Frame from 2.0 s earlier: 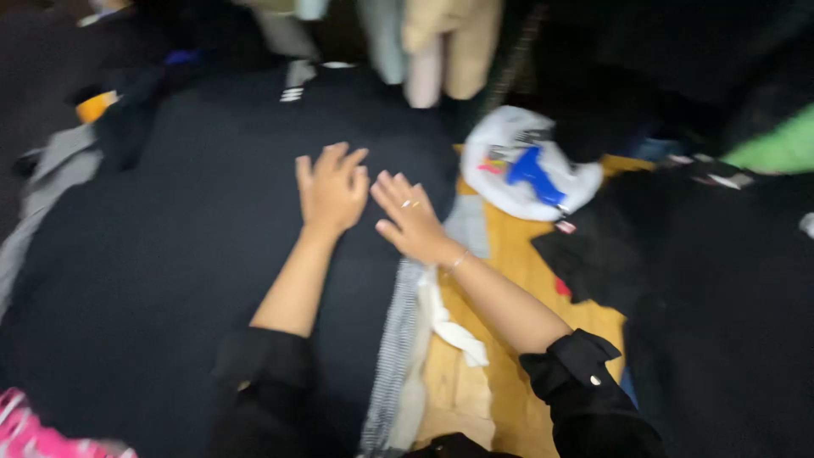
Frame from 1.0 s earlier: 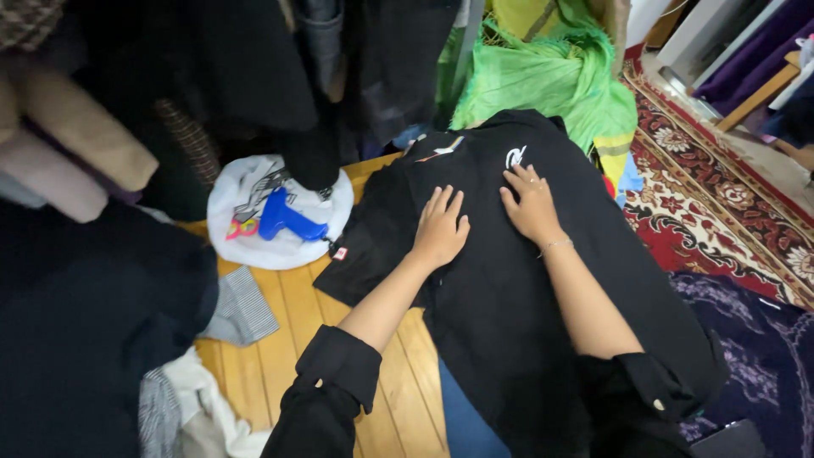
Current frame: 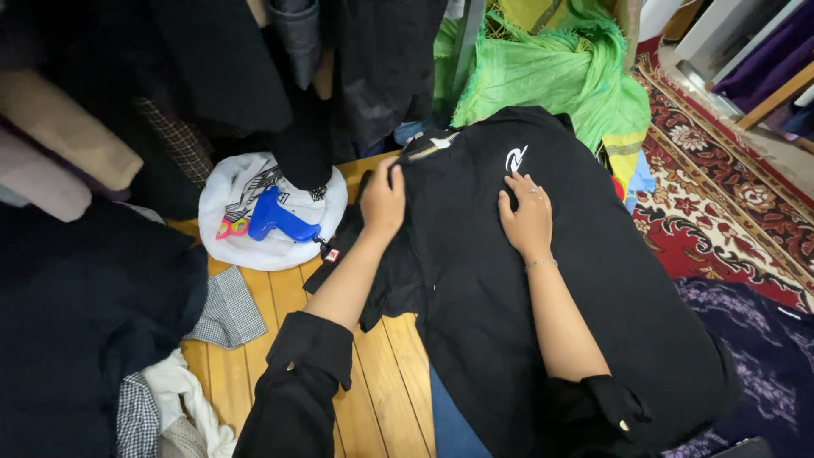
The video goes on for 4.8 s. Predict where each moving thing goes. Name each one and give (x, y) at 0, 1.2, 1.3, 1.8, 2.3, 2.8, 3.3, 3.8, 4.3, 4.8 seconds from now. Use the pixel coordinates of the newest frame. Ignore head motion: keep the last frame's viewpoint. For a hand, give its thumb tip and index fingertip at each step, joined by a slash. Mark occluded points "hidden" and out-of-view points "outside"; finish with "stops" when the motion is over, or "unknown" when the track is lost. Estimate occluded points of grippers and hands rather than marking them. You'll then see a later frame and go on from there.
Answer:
black T-shirt with rainbow collar tape: (534, 274) (500, 328) (484, 328) (361, 355) (287, 439) (320, 409) (339, 410) (331, 405) (315, 436) (338, 422)
left hand: (398, 171)/(396, 161) (363, 297)/(358, 285) (342, 289)/(340, 275) (158, 307)/(169, 287) (40, 335)/(52, 314) (125, 365)/(144, 331) (227, 359)/(211, 337) (202, 340)/(200, 336) (264, 340)/(269, 321) (288, 318)/(289, 320)
right hand: (502, 193)/(505, 178) (496, 219)/(498, 199) (485, 226)/(486, 203) (339, 248)/(321, 228) (247, 361)/(257, 317) (398, 262)/(389, 245) (364, 302)/(364, 293) (358, 276)/(363, 269) (309, 283)/(304, 275) (296, 339)/(292, 329)

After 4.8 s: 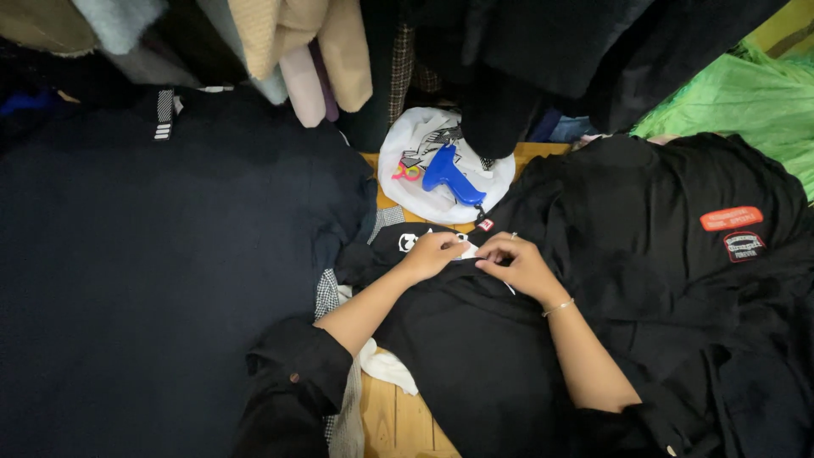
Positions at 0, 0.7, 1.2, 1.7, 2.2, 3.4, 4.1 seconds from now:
black T-shirt with rainbow collar tape: (490, 350) (485, 345) (473, 343) (466, 334) stops
blue tagging gun: (449, 174) (449, 174) (449, 174) (468, 168) (528, 208) stops
left hand: (465, 248)/(460, 251) (464, 246)/(461, 250) (466, 248)/(463, 249) (461, 233)/(463, 230) (452, 236)/(446, 212) (430, 230)/(446, 202) (436, 216)/(422, 188)
right hand: (480, 265)/(480, 255) (487, 239)/(488, 233) (464, 168)/(470, 149) (463, 190)/(474, 160) (515, 217)/(507, 187) (511, 212)/(502, 191) (514, 211)/(502, 192)

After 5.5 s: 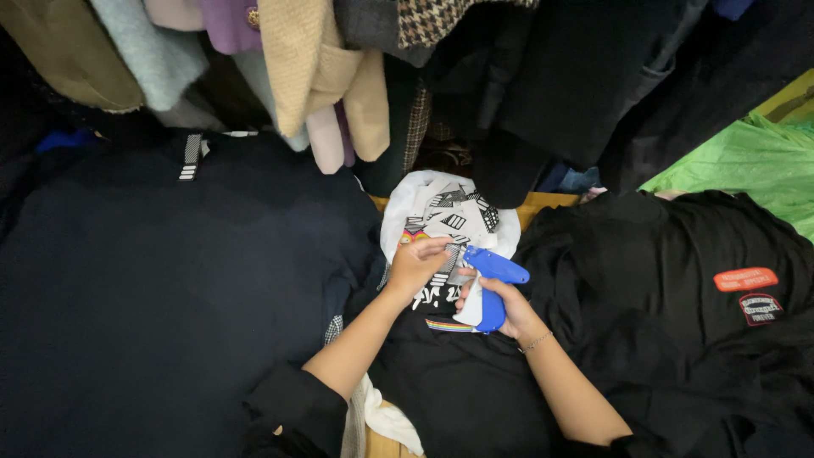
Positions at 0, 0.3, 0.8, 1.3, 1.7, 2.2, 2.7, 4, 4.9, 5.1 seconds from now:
black T-shirt with rainbow collar tape: (471, 388) (471, 388) (471, 388) (471, 388) (483, 374) (483, 373) (476, 364) (476, 362) (479, 353) (480, 352)
blue tagging gun: (488, 282) (486, 285) (495, 284) (521, 282) (549, 273) (554, 273) (524, 280) (522, 275) (526, 276) (528, 278)
black-and-white striped paper tag: (450, 261) (458, 270) (465, 268) (491, 258) (526, 254) (529, 252) (495, 259) (495, 252) (499, 256) (499, 258)
left hand: (451, 254)/(450, 238) (458, 265)/(460, 250) (466, 270)/(471, 253) (455, 267)/(462, 250) (460, 317)/(463, 300) (461, 316)/(464, 311) (451, 277)/(457, 271) (471, 294)/(466, 290) (473, 282)/(477, 281) (465, 265)/(470, 275)
right hand: (484, 278)/(462, 270) (479, 273)/(458, 281) (490, 267)/(467, 267) (532, 267)/(489, 248) (567, 264)/(512, 236) (571, 265)/(516, 232) (532, 271)/(493, 248) (532, 264)/(492, 243) (537, 268)/(493, 243) (539, 271)/(494, 244)

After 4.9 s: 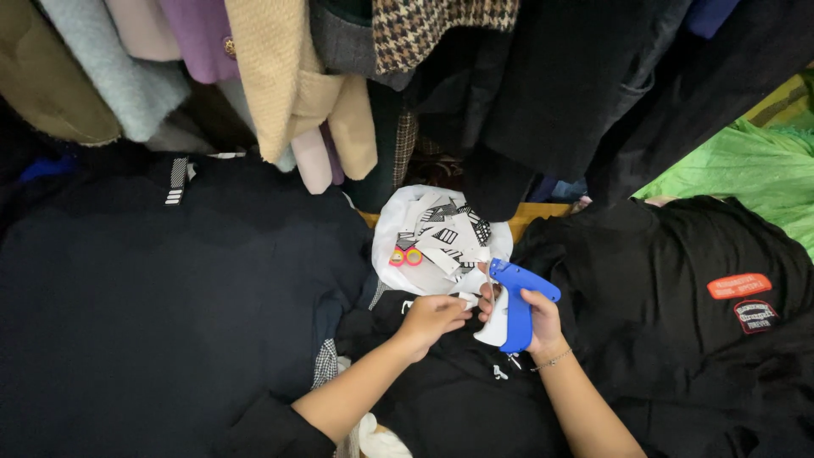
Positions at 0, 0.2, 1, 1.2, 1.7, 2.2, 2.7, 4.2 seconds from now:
blue tagging gun: (516, 299) (518, 301) (506, 309) (505, 310) (506, 310) (507, 306) (506, 309) (497, 306)
black-and-white striped paper tag: (488, 280) (488, 282) (475, 301) (475, 302) (475, 302) (475, 299) (476, 303) (469, 316)
left hand: (464, 306)/(468, 304) (455, 289)/(461, 298) (447, 281)/(447, 268) (448, 281)/(449, 271) (448, 289)/(435, 256) (446, 283)/(447, 277) (449, 290)/(447, 271) (443, 295)/(456, 276)
right hand: (526, 292)/(482, 266) (528, 294)/(482, 267) (505, 297)/(479, 295) (500, 296)/(481, 297) (501, 295)/(481, 294) (503, 294)/(484, 298) (497, 299)/(483, 304) (484, 304)/(485, 301)

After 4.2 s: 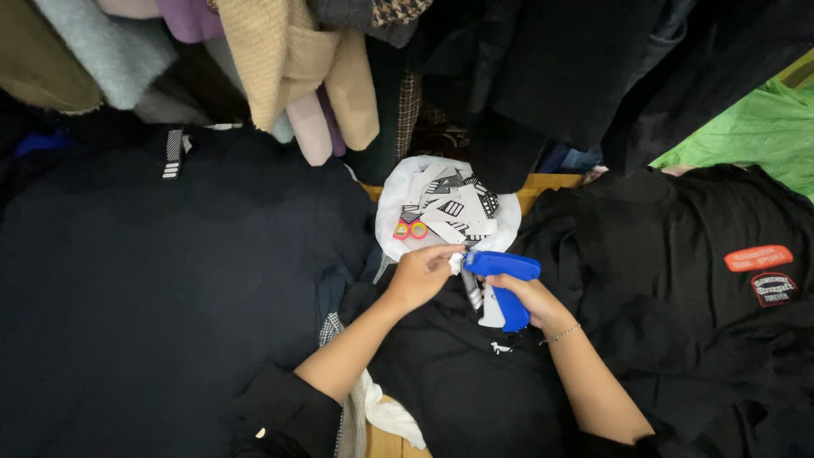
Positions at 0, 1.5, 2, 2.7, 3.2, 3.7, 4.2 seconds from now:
blue tagging gun: (501, 280) (499, 287) (500, 286) (509, 281) (536, 271) (543, 232) (441, 209)
black-and-white striped paper tag: (472, 289) (466, 301) (465, 297) (468, 294) (465, 307) stops
left hand: (446, 268)/(461, 249) (453, 278)/(459, 259) (454, 275)/(461, 258) (449, 270)/(458, 239) (442, 287)/(454, 281) stops
right hand: (488, 277)/(489, 274) (476, 285)/(479, 305) (481, 285)/(489, 309) (489, 281)/(496, 302) (514, 264)/(518, 287) (533, 233)/(521, 221) (448, 230)/(448, 193)

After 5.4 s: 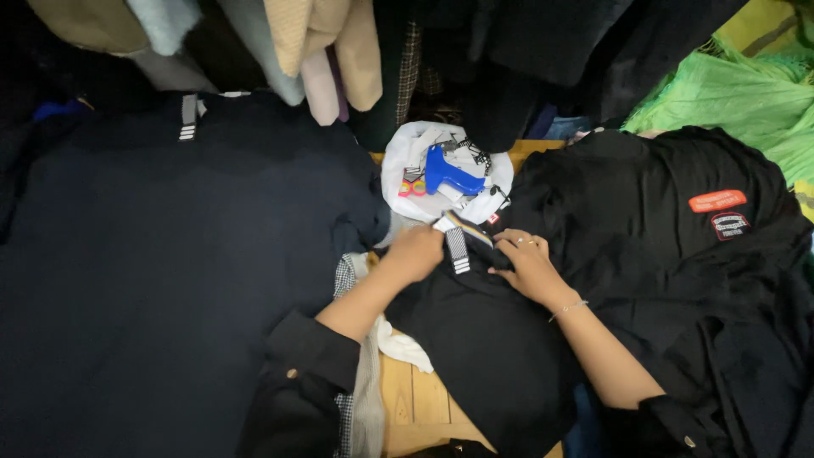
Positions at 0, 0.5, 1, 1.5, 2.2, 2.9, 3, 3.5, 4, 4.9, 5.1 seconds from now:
black T-shirt with rainbow collar tape: (496, 337) (492, 340) (391, 328) (255, 320) (245, 282) (240, 294) (242, 295) (238, 300) (239, 294) (246, 293) (246, 294)
black-and-white striped paper tag: (457, 249) (434, 240) (312, 223) (97, 218) (158, 181) (158, 185) (160, 182) (161, 188) (152, 185) (172, 181) (171, 181)
left hand: (436, 244)/(432, 240) (426, 244)/(421, 245) (281, 234)/(297, 242) outside/(28, 248) (54, 233)/(56, 228) (37, 242)/(25, 239) (49, 243)/(46, 233) (59, 250)/(74, 230) outside (39, 253)/(35, 252) (84, 286)/(73, 268)
right hand: (494, 277)/(497, 252) (467, 265)/(464, 241) (341, 261)/(335, 249) (175, 234)/(181, 221) (215, 157)/(218, 158) (238, 168)/(250, 152) (240, 168)/(252, 159) (242, 170)/(250, 166) (245, 167)/(254, 163) (262, 155)/(269, 154) (263, 155)/(269, 154)

